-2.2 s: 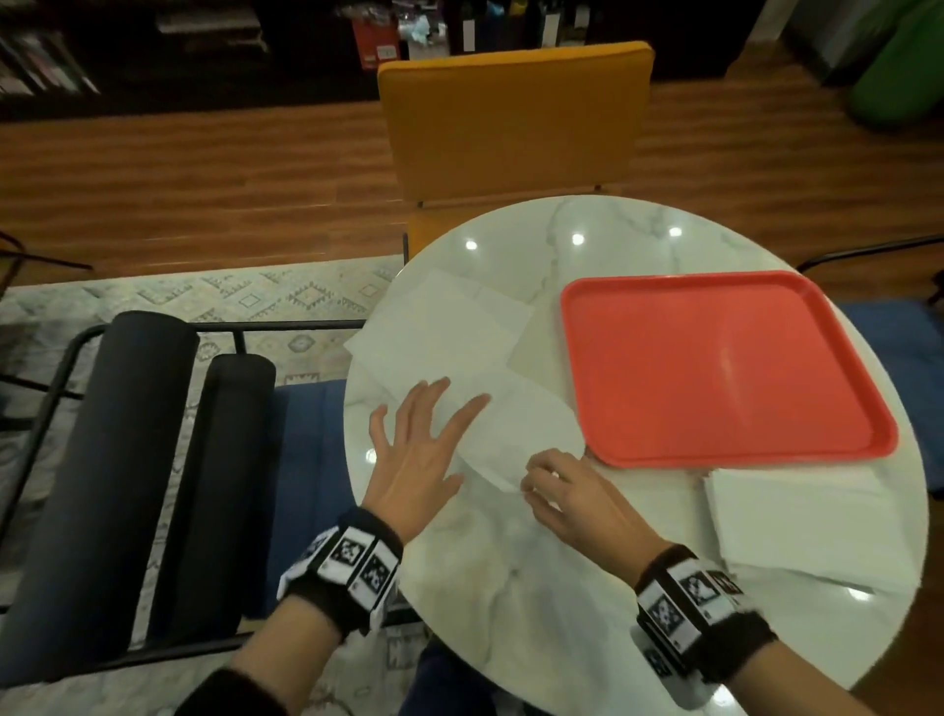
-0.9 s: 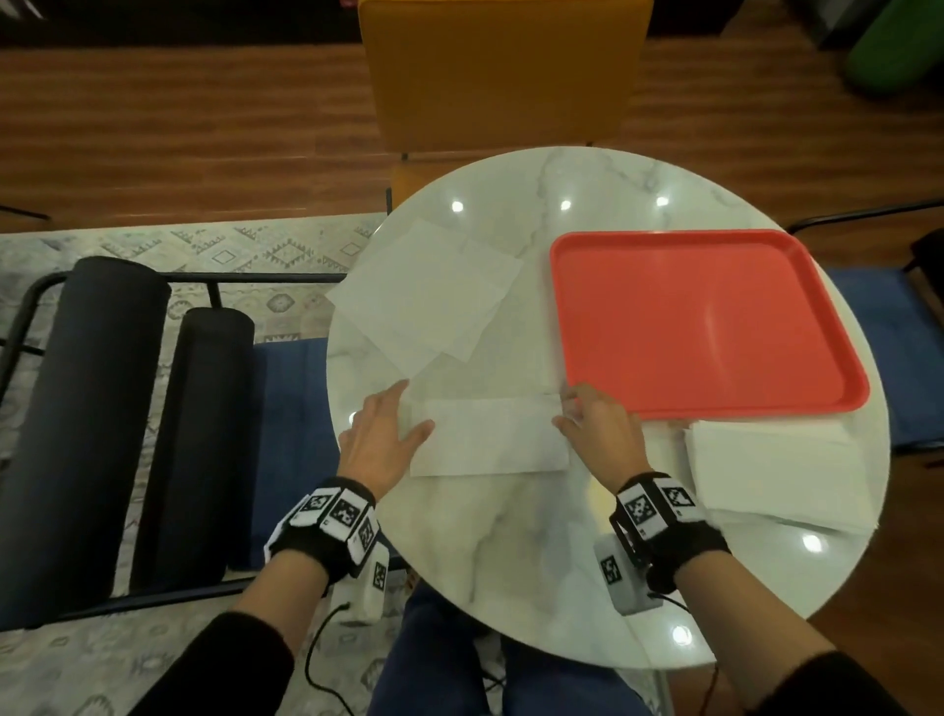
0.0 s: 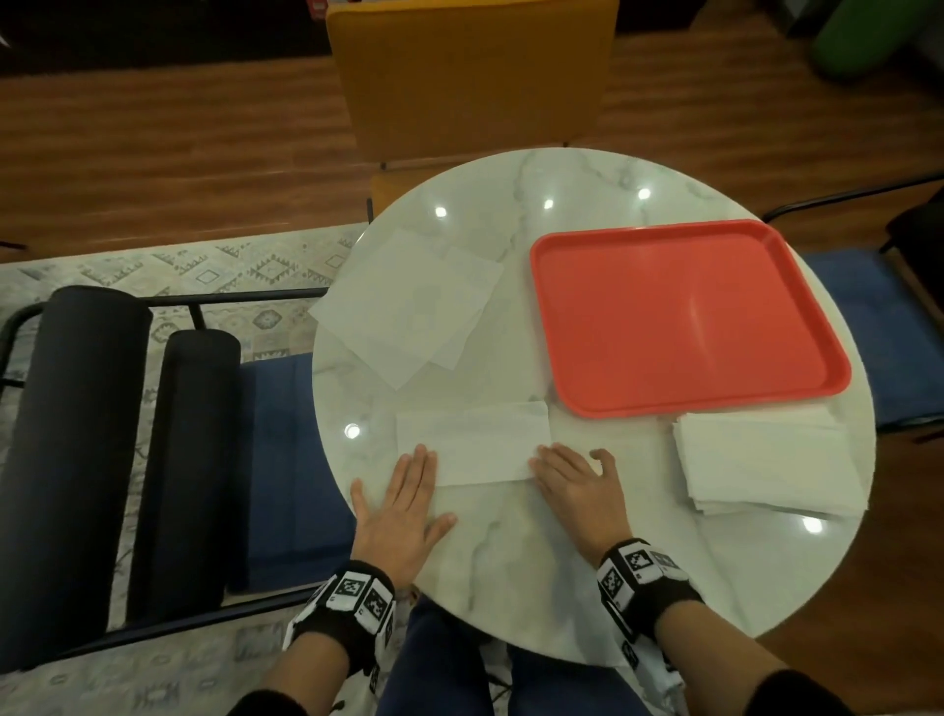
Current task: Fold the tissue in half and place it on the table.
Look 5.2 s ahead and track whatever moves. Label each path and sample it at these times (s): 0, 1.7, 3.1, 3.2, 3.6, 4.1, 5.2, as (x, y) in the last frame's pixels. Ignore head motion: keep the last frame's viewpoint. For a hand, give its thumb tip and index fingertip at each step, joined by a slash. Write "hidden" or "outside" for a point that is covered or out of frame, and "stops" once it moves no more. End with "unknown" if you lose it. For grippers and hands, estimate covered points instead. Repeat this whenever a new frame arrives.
white tissue: (474, 443) (774, 457) hidden hidden hidden hidden hidden
white tissue: (397, 307) (397, 307) (463, 362) (481, 373) (529, 475) (525, 444) (479, 496)

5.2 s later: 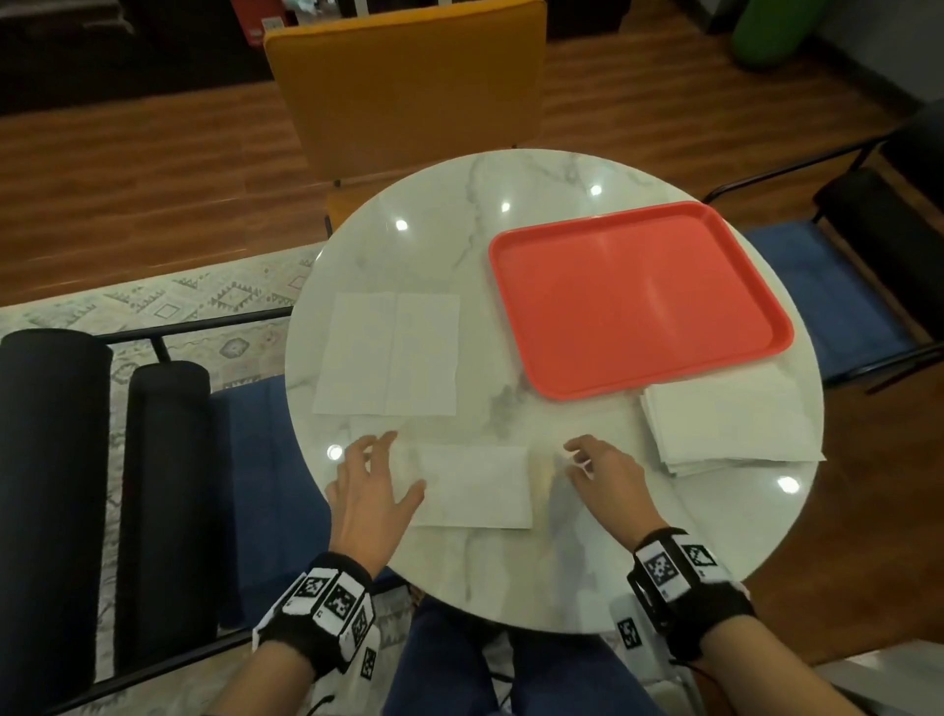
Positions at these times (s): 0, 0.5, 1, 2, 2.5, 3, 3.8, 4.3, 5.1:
white tissue: (465, 486) (458, 451) (455, 453) (722, 416) (742, 416) hidden hidden hidden hidden
white tissue: (389, 353) (389, 353) (389, 353) (389, 353) (389, 353) (402, 365) (430, 390) (449, 434) (447, 416)
left hand: (420, 480)/(395, 434) (441, 509)/(435, 471) (450, 520)/(440, 472) (524, 483)/(539, 471) unknown
right hand: (572, 467)/(565, 449) (457, 532)/(453, 483) (542, 498)/(539, 489) (805, 414)/(793, 419) unknown

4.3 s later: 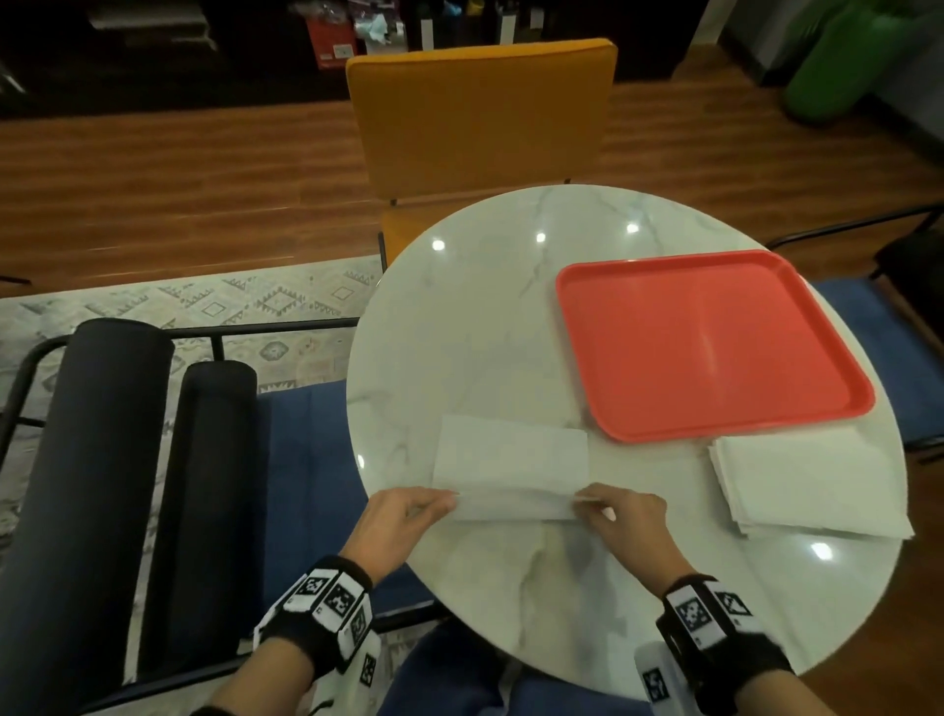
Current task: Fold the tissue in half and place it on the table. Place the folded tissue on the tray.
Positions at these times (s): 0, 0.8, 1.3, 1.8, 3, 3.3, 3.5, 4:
white tissue: (512, 468) (511, 449) (508, 449) (583, 469) (797, 494) hidden hidden hidden
stack of folded white tissues: (808, 483) (808, 483) (808, 483) (808, 483) (805, 497) (800, 512) (815, 509) (860, 422)
left hand: (456, 500)/(461, 495) (478, 488)/(466, 455) (473, 506)/(450, 476) (536, 495)/(550, 459) (787, 503)/(719, 469) (810, 516)/(765, 492) (785, 495)/(766, 467) (915, 434)/(849, 405)
right hand: (573, 502)/(571, 511) (539, 474)/(536, 436) (576, 501)/(570, 480) (634, 481)/(626, 476) (816, 507)/(780, 433) (819, 529)/(802, 460) (834, 517)/(836, 487) (880, 406)/(842, 403)

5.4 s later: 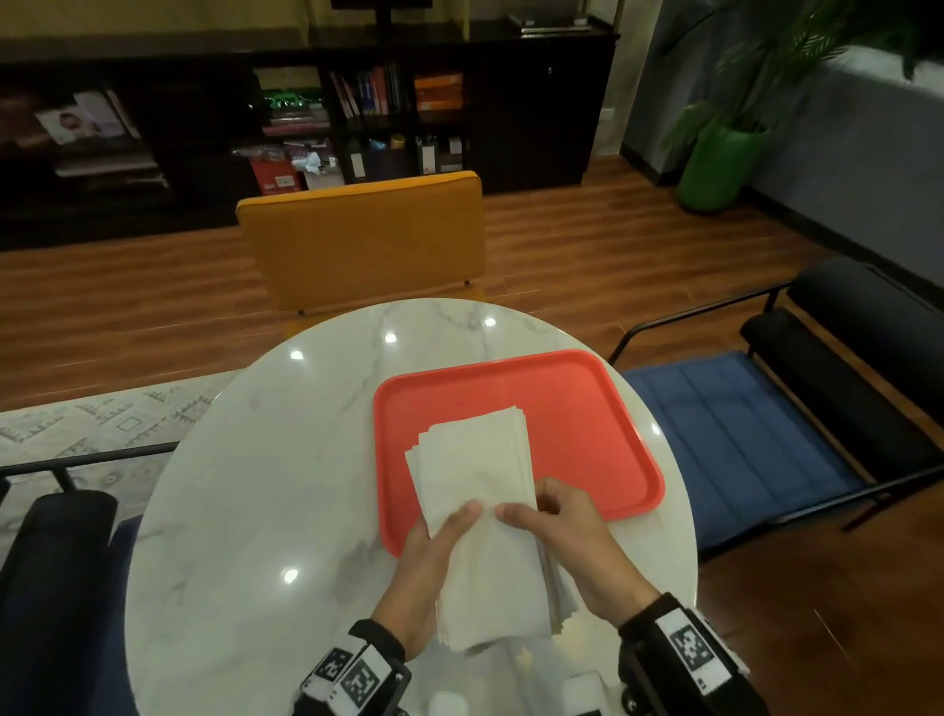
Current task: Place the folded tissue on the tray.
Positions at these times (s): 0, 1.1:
stack of folded white tissues: (482, 524) (468, 427)
left hand: (480, 498)/(488, 492) (468, 423)/(455, 405)
right hand: (498, 506)/(512, 506) (573, 415)/(564, 404)

